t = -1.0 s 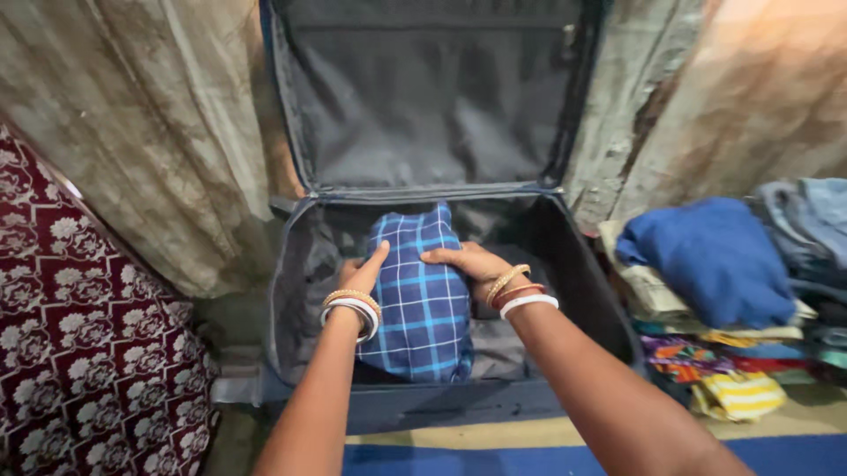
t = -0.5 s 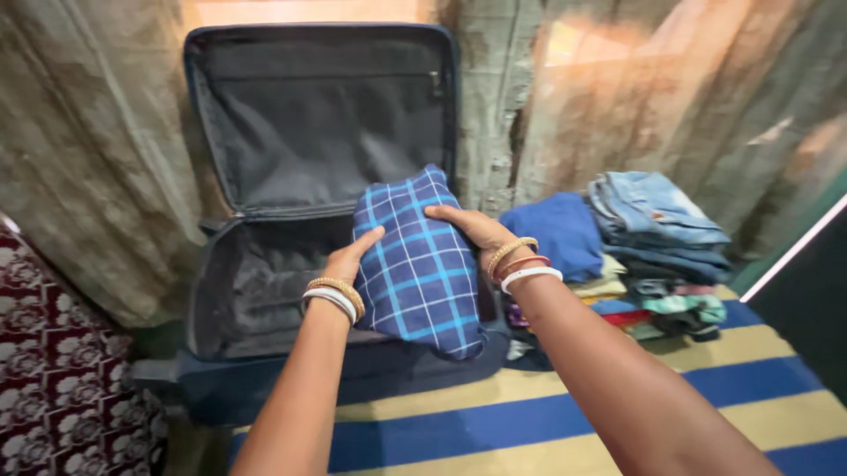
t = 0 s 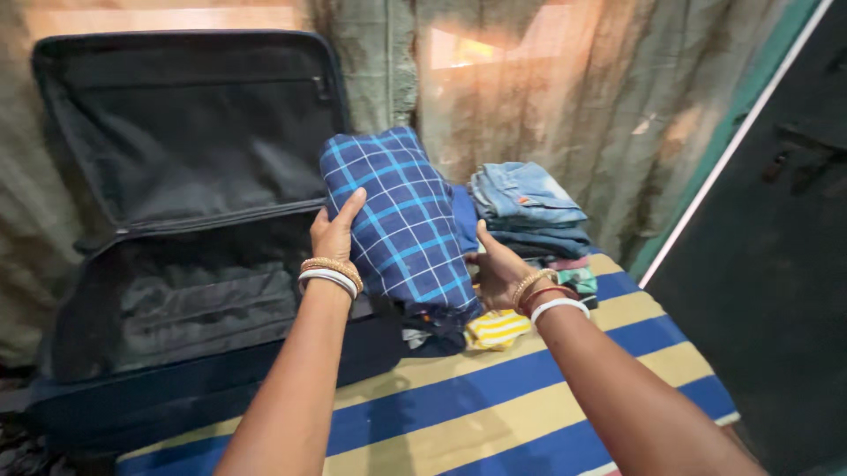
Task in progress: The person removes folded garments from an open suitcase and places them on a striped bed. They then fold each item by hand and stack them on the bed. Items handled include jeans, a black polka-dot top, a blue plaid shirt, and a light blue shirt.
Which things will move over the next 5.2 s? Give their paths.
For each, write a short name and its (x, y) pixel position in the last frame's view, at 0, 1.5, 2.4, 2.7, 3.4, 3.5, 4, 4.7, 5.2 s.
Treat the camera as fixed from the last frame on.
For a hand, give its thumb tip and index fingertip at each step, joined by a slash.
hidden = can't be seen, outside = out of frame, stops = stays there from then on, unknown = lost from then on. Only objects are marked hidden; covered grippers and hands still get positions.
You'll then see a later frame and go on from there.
folded blue plaid shirt: (400, 222) (458, 189) (510, 303) (521, 344) (525, 359) (529, 359) (518, 347) (518, 357) (517, 345)
left hand: (363, 194)/(356, 192) (420, 166)/(410, 183) (475, 291)/(465, 300) (495, 339)/(480, 348) (515, 348)/(490, 323) (523, 355)/(496, 301) (510, 354)/(490, 307) (507, 356)/(487, 312) (509, 294)/(496, 272)
right hand: (476, 222)/(444, 262) (489, 160)/(482, 168) (545, 284)/(544, 281) (549, 323)/(549, 317) (511, 337)/(494, 315) (508, 335)/(491, 311) (508, 336)/(501, 306) (503, 338)/(495, 311) (521, 270)/(511, 262)

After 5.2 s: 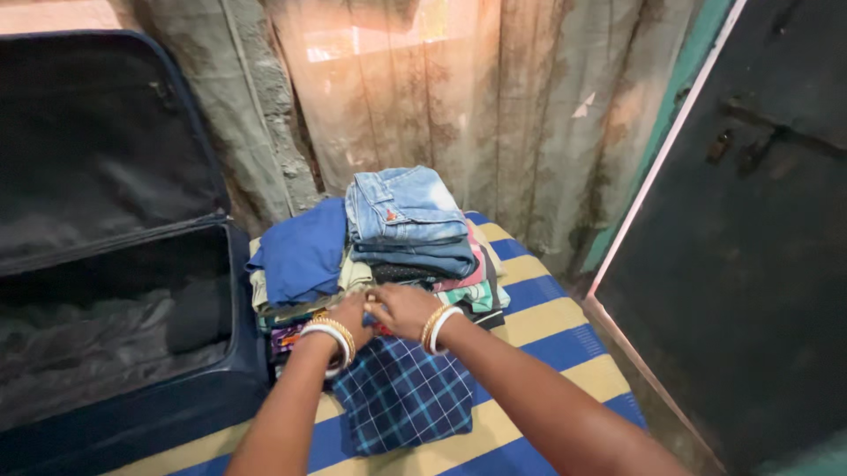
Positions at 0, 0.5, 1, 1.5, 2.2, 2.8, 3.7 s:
left hand: (379, 328)/(370, 301) (351, 244)/(345, 206) (354, 240)/(338, 208) (355, 252)/(336, 221) (339, 206)/(313, 172) (314, 169)/(277, 125) (317, 149)/(281, 99)
right hand: (368, 309)/(368, 295) (363, 222)/(365, 193) (359, 221)/(364, 196) (357, 239)/(363, 212) (354, 207)/(363, 175) (340, 154)/(350, 105) (340, 137)/(349, 87)

